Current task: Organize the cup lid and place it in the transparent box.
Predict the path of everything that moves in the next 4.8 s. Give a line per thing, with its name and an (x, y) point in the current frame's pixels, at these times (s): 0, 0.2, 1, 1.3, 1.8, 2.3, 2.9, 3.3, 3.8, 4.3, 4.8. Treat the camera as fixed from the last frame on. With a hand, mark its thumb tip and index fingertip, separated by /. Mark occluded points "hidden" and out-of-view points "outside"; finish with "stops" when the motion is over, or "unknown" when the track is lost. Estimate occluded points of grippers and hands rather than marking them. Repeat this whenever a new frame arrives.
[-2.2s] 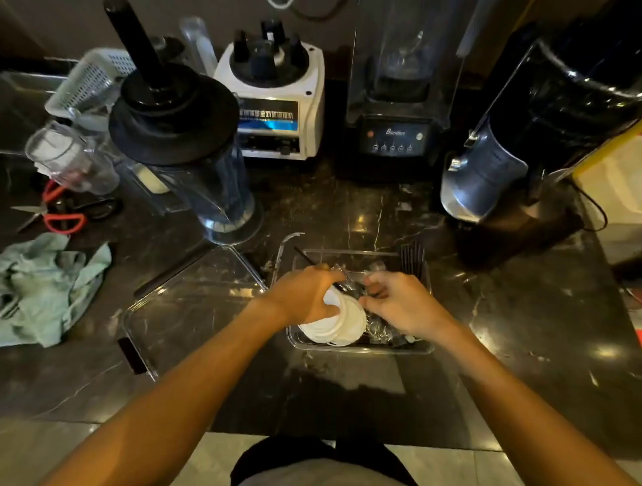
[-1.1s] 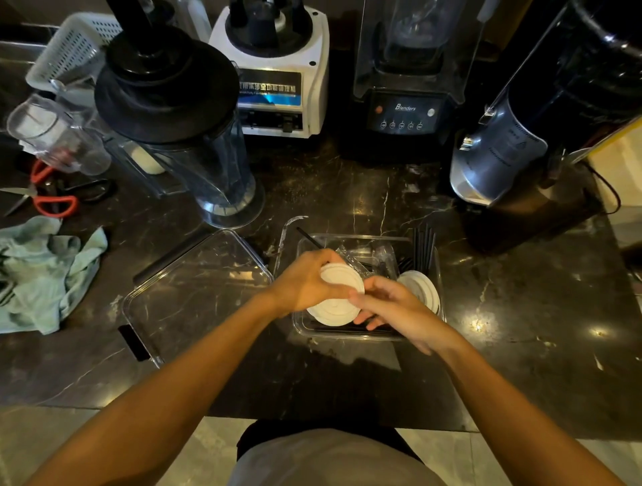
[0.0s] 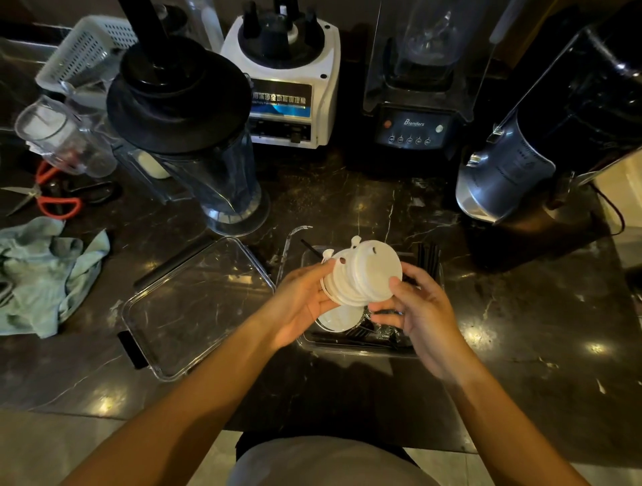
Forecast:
stack of white cup lids: (363, 274) (359, 278) (351, 292) (315, 276) (265, 288) (308, 289) (347, 300) (350, 306) (357, 306) (358, 310) (335, 306)
white cup lid: (340, 318) (340, 318) (340, 318) (340, 318) (320, 320) (322, 285) hidden hidden hidden hidden hidden
left hand: (335, 263)/(349, 263) (338, 263)/(352, 267) (342, 276)/(352, 275) (314, 280)/(317, 264) (252, 290)/(260, 280) (299, 292)/(306, 275) (341, 289)/(351, 283) (345, 299)/(354, 292) (352, 309)/(360, 291) (352, 307)/(361, 295) (313, 308)/(326, 293)
right hand: (390, 281)/(388, 264) (380, 285)/(380, 270) (367, 298)/(368, 290) (354, 292)/(355, 288) (332, 312)/(343, 303) (350, 291)/(349, 293) (361, 317)/(364, 326) (369, 313)/(372, 316) (382, 303)/(375, 312) (383, 301)/(375, 315) (349, 293)/(348, 303)

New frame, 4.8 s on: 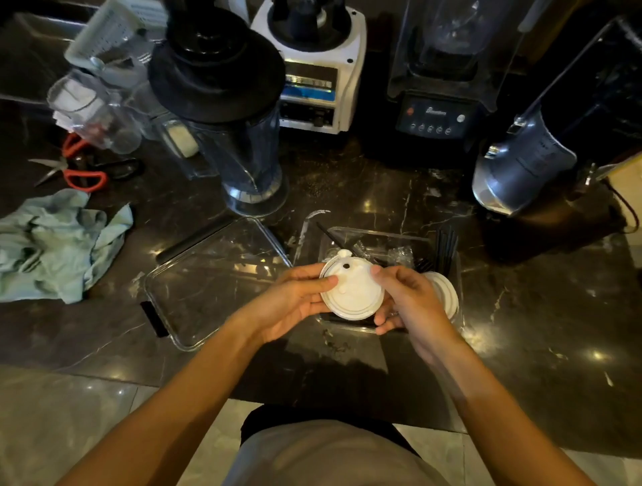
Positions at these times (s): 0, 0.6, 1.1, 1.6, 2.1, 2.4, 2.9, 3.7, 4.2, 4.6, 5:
stack of white cup lids: (352, 287) (239, 265) stops
white cup lids: (440, 295) (440, 295) (440, 295) (431, 293) (442, 281) (398, 257) (273, 250) (295, 248) (289, 257) (289, 254) (286, 263)
white cup lids: hidden (334, 272) (334, 272) (334, 272) (334, 272) (334, 272) (334, 272) (347, 277) (342, 276) (342, 245) (294, 260)
left hand: (335, 283)/(346, 271) (226, 262)/(224, 262) (237, 256)/(221, 255) (410, 275)/(403, 257) (409, 293)/(397, 276) (387, 267)/(384, 266) (258, 252)/(264, 248) (280, 247)/(287, 246) (273, 257)/(279, 253) (276, 250)/(281, 247) (270, 247)/(294, 248)
right hand: (371, 269)/(368, 281) (256, 255)/(258, 262) (258, 251)/(270, 251) (439, 289)/(451, 272) (451, 284)/(465, 276) (417, 265)/(417, 270) (333, 281)/(326, 280) (358, 305)/(359, 249) (351, 301)/(344, 255) (323, 274)/(342, 217) (283, 295)/(295, 219)

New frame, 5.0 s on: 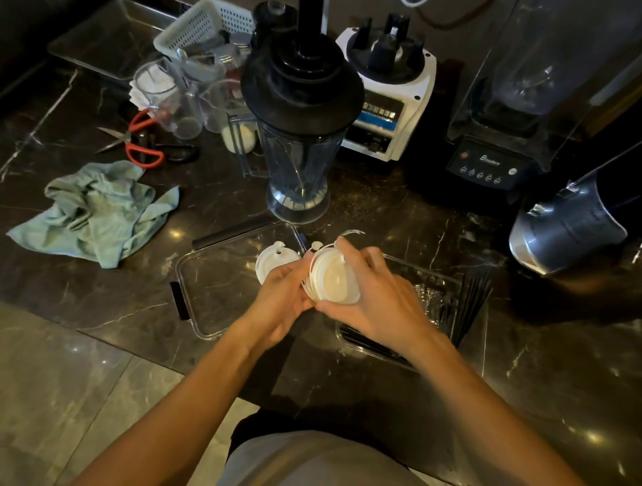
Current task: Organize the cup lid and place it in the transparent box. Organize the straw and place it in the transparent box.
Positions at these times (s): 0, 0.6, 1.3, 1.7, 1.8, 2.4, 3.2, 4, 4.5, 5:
white cup lids: (319, 275) (278, 277) (274, 272) (271, 241) (271, 239) (281, 268) stops
white cup lids: (335, 275) (283, 276) hidden hidden hidden hidden hidden hidden hidden hidden
bundle of black straws: (469, 306) (469, 306) (469, 306) (469, 306) (469, 306) (469, 306) (469, 306) (469, 306) (470, 309) (430, 301)
left hand: (312, 256)/(332, 262) (268, 262)/(286, 264) (259, 257)/(271, 251) (253, 236)/(256, 236) (254, 231)/(256, 232) (267, 263)/(266, 264) (271, 261)/(264, 259) (384, 284)/(382, 271) (429, 332)/(418, 312) (422, 308)/(434, 300)
right hand: (316, 307)/(342, 236) (271, 304)/(287, 246) (291, 257)/(290, 261) (292, 234)/(289, 231) (292, 230)/(287, 231) (296, 252)/(296, 255) (302, 258)/(308, 254) (420, 285)/(421, 285) (462, 329)/(463, 330) (426, 317)/(433, 320)

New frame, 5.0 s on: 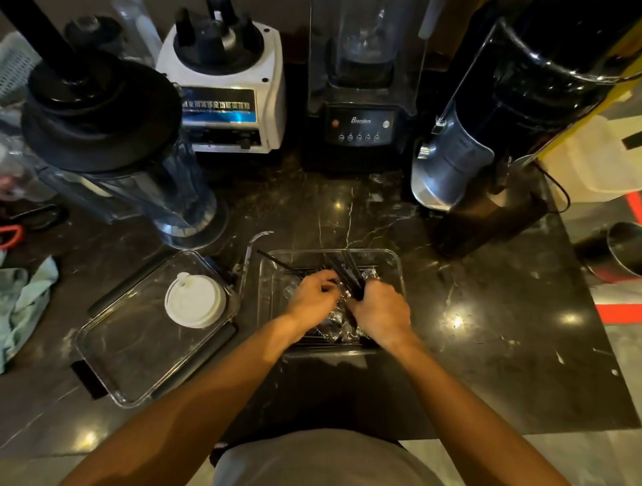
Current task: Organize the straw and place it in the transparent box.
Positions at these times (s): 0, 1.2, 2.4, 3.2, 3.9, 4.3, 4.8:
bundle of black straws: (350, 278) (340, 283) (310, 274) (252, 285) (267, 285) (279, 284) (272, 287)
bundle of black straws: hidden hidden hidden (292, 323) (292, 323) (307, 309) (295, 313)
left hand: (339, 289)/(348, 277) (317, 299)/(315, 289) (314, 250)/(332, 265) (241, 237)/(256, 250) (262, 237)/(276, 248) (271, 234)/(289, 243) (265, 242)/(282, 248)
right hand: (349, 295)/(358, 294) (335, 291)/(335, 296) (311, 314)/(310, 296) (345, 298)/(342, 292) (359, 295)/(363, 297) (322, 316)/(363, 292) (318, 294)/(359, 291)

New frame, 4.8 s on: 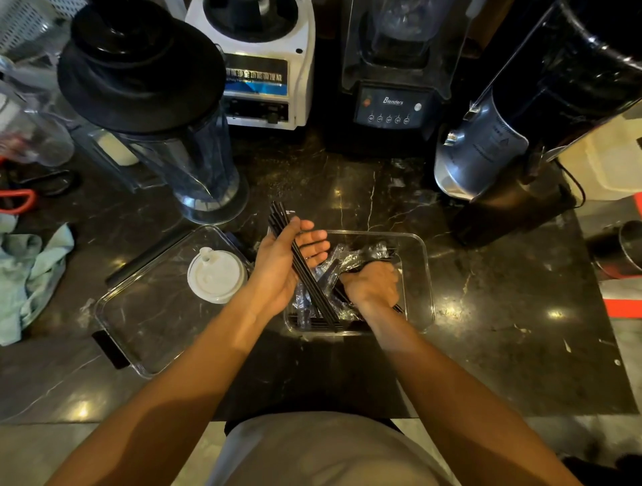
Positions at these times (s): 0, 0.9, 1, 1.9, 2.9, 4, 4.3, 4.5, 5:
bundle of black straws: (303, 266) (312, 275) (310, 276) (320, 281) (317, 287) (283, 265) (270, 274) (264, 275) (271, 272)
bundle of black straws: (351, 288) (346, 284) (347, 283) (424, 293) (408, 310) hidden hidden hidden hidden
left hand: (298, 220)/(314, 226) (312, 236)/(321, 226) (309, 238)/(320, 228) (322, 236)/(334, 232) (313, 242)/(326, 238) (273, 220)/(276, 223) (257, 227)/(261, 230) (253, 227)/(257, 232) (258, 224)/(263, 223)
right hand: (338, 276)/(378, 275) (357, 277)/(366, 281) (364, 279)/(369, 281) (399, 247)/(391, 246) (354, 247)/(356, 256) (330, 307)/(317, 264) (343, 288)/(333, 273) (366, 294)/(364, 285) (374, 280)/(362, 269)

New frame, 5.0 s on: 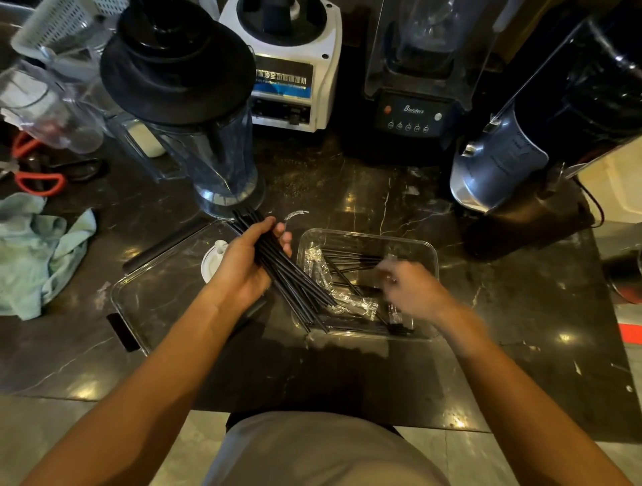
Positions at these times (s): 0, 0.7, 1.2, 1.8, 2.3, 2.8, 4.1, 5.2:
small bunch of black straws: (351, 265) (351, 275) (344, 282) (335, 287) (352, 277) (357, 267) (372, 281) (358, 309)
left hand: (274, 221)/(279, 220) (289, 222)/(294, 221) (290, 225)/(294, 225) (286, 224)/(291, 221) (280, 224)/(284, 221) (274, 226)/(279, 222) (272, 219)/(278, 216) (271, 228)/(275, 226)
right hand: (383, 285)/(372, 273) (368, 298)/(362, 271) (360, 315)/(360, 283) (352, 307)/(343, 294) (350, 288)/(349, 294) (347, 275)/(352, 286) (370, 304)/(375, 298) (358, 326)/(371, 328)

